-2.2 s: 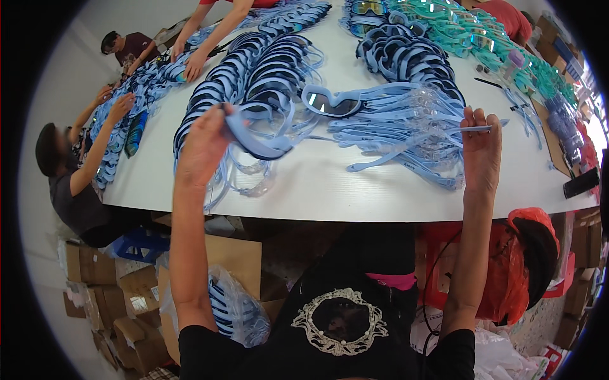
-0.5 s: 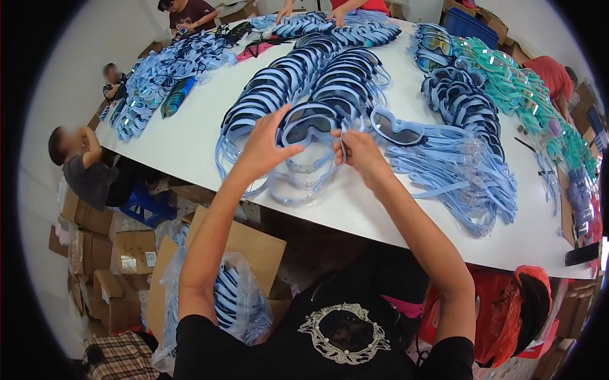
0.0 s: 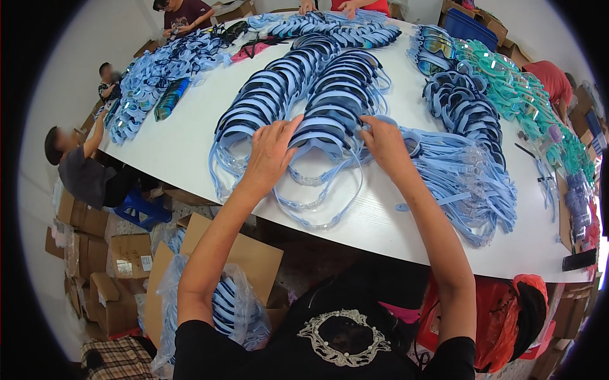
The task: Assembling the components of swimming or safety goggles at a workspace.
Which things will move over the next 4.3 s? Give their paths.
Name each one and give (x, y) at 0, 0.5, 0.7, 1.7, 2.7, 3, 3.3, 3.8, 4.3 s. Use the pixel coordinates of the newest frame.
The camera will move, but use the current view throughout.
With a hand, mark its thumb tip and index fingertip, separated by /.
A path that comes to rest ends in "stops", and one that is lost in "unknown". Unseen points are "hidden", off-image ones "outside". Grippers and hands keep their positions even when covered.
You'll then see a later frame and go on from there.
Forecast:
light blue goggles with dark rim: (322, 139) (314, 129) stops
light blue strap with clear buckle: (322, 223) (311, 210) (311, 210) hidden hidden hidden hidden hidden hidden
light blue goggles with dark rim: (407, 141) (407, 141) (401, 134) (435, 125) (418, 133) (426, 146) (441, 154) (420, 105) (403, 116)
light blue strap with clear buckle: (449, 203) (449, 203) (449, 203) (472, 208) (483, 186) (490, 198) (489, 195) (495, 190) (480, 175)
left hand: (292, 150)/(301, 117) (294, 126)/(310, 95) (331, 138)/(353, 109) (421, 123)/(423, 110) (406, 134)/(405, 130) (417, 144)/(411, 141) (428, 152)/(417, 150) (378, 96)/(393, 97) (371, 87)/(384, 92)
right hand: (361, 130)/(361, 117) (404, 121)/(402, 103) (414, 145)/(415, 123) (414, 193)/(417, 189) (416, 132)/(423, 134) (420, 133)/(429, 143) (433, 122)/(434, 137) (425, 130)/(416, 133) (419, 144)/(416, 143)

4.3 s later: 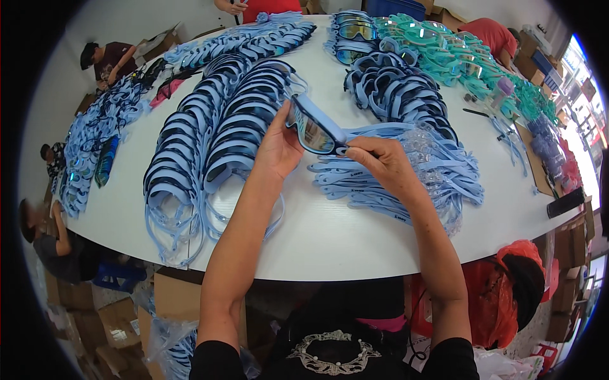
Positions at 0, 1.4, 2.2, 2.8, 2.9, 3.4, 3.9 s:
light blue goggles with dark rim: (315, 128) (318, 133) (372, 181) (372, 181) (369, 170) (227, 190) (230, 168)
light blue strap with clear buckle: (423, 180) (433, 173) (415, 186) (402, 186) (396, 190) (264, 274) (259, 230)
left hand: (282, 100)/(301, 100) (307, 100)/(321, 96) (389, 183)/(390, 173) (392, 167)/(385, 166) (385, 160)/(381, 144) (226, 214)/(225, 202) (232, 180)/(226, 168)
right hand: (348, 151)/(345, 149) (524, 147)/(515, 139) (395, 178)/(412, 180) (404, 136)/(409, 170) (406, 140)/(407, 172) (274, 172)/(259, 184) (256, 162)/(258, 172)

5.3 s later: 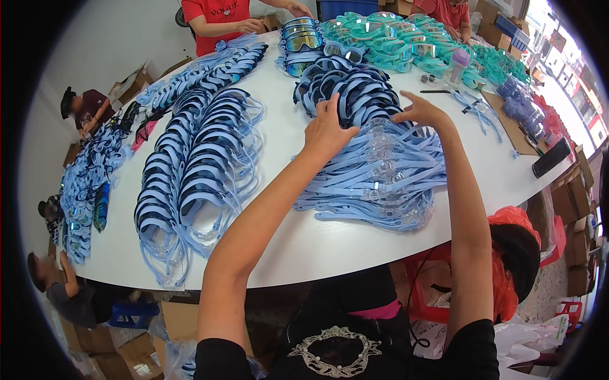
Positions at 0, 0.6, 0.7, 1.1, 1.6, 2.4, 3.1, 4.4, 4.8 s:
light blue goggles with dark rim: hidden hidden hidden (327, 128) (326, 126) (272, 135) (239, 219) (276, 235) (302, 236)
light blue strap with clear buckle: hidden hidden hidden hidden hidden hidden (355, 188) (350, 195) (362, 214)
stack of blue strapless goggle frames: (344, 95) (297, 112) (288, 114) (282, 113) stops
left hand: (354, 129)/(334, 95) (283, 145)/(272, 121) (271, 152)/(259, 128) (277, 151)/(276, 128) (307, 119)/(310, 100) (267, 139)/(265, 121) (247, 223)/(245, 203) (281, 230)/(287, 214) (301, 230)/(303, 224)
right hand: (394, 117)/(399, 90) (337, 130)/(323, 100) (325, 133)/(311, 103) (346, 119)/(348, 118) (346, 117)/(345, 109) (297, 129)/(286, 115) (302, 200)/(296, 192) (309, 205)/(290, 202) (320, 214)/(316, 215)

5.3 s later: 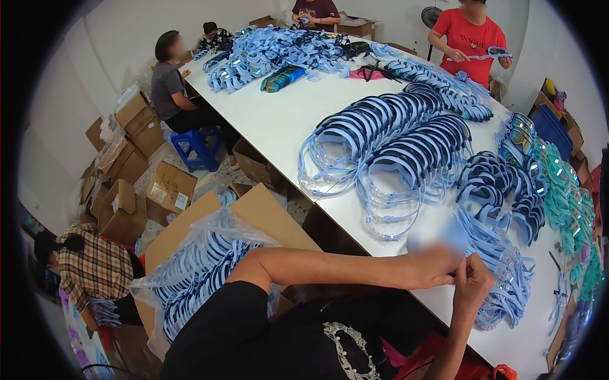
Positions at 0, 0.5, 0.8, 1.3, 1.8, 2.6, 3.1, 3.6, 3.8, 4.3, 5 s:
light blue goggles with dark rim: (440, 243) (439, 242) (439, 246) (441, 250) (465, 230) (387, 195) (326, 161) (344, 168) (346, 171) (355, 182) (364, 196)
light blue strap with clear buckle: (490, 275) (490, 279) (491, 277) (494, 279) (484, 288) (458, 260) (440, 229) (462, 241) (463, 245) (466, 244) (475, 253)
left hand: (449, 283)/(447, 274) (453, 274)/(449, 266) (453, 275)/(449, 266) (458, 275)/(450, 270) (464, 209)/(465, 191) (367, 142)/(382, 153) (303, 122)/(311, 127) (326, 130)/(333, 135) (332, 135)/(338, 140) (340, 143)/(347, 148) (350, 150)/(354, 155)
right hand: (464, 251)/(468, 271) (468, 247)/(466, 268) (473, 246)/(468, 269) (481, 241)/(478, 263) (467, 263)/(463, 259) (471, 280)/(470, 283) (499, 274)/(499, 270) (527, 278)/(521, 275) (529, 281)/(525, 274) (532, 279)/(537, 266) (539, 290)/(543, 275)

